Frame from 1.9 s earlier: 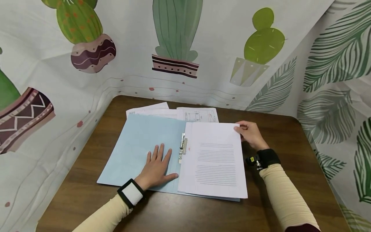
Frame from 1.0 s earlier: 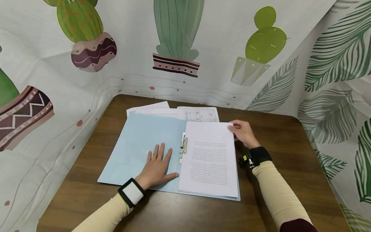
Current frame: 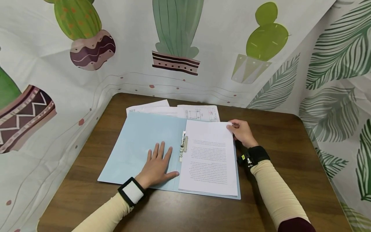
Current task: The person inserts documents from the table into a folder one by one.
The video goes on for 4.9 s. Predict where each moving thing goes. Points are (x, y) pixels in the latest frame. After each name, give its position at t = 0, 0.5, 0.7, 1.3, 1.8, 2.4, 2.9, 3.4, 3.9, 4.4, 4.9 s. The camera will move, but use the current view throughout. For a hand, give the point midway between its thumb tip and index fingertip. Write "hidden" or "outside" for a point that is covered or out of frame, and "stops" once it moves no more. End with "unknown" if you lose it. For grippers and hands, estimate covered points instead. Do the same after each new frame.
right hand: (224, 125) (224, 126) (224, 126) (224, 127) (224, 126) (223, 127) (227, 125) (236, 111) (223, 105) (214, 108) (213, 112)

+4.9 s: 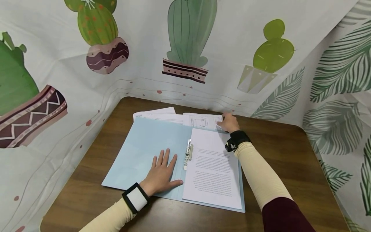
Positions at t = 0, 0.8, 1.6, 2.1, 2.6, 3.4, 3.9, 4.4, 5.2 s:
technical drawing sheet: (203, 122) (203, 122) (205, 122) (205, 121) (213, 120) (232, 127) (253, 130) (269, 132) (287, 134)
right hand: (218, 119) (218, 118) (219, 122) (221, 122) (229, 117) (249, 111) (271, 108) (293, 110) (316, 113)

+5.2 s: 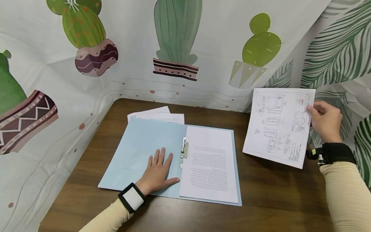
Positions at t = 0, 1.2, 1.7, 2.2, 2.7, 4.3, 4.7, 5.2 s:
technical drawing sheet: (278, 127) (266, 139) (253, 146) (244, 152) (233, 156) (210, 162) stops
right hand: (306, 105) (286, 119) (271, 126) (261, 131) (249, 136) (227, 141) stops

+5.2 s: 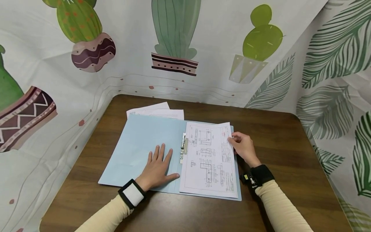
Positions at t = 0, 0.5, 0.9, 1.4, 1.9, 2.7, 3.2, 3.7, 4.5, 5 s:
right hand: (226, 137) (226, 139) (226, 139) (226, 137) (227, 137) (237, 116) (227, 105) (211, 104) (192, 110) (183, 110)

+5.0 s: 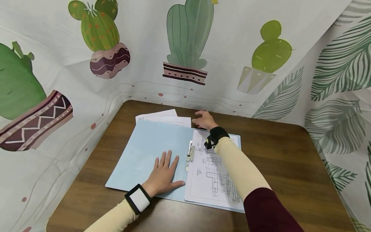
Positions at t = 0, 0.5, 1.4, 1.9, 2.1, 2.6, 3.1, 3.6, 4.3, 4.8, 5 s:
stapled dense text document: (170, 121) (170, 121) (169, 120) (169, 120) (169, 120) (171, 117) (173, 114) (181, 108) (211, 94) (242, 99) (253, 103)
right hand: (191, 117) (188, 118) (185, 123) (186, 123) (186, 123) (187, 118) (189, 108) (199, 92) (237, 74) (273, 76) (285, 80)

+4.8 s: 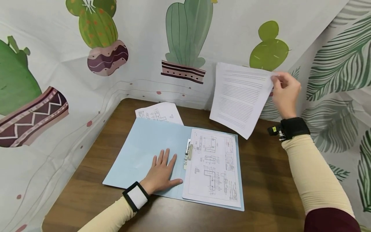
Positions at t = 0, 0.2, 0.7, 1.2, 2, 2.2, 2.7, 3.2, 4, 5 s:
stapled dense text document: (240, 98) (250, 102) (262, 116) (259, 133) (241, 154) (236, 157) (225, 163) (215, 165) stops
right hand: (270, 76) (281, 80) (292, 92) (285, 107) (261, 126) (255, 129) (244, 134) (234, 136) (231, 137) (230, 139)

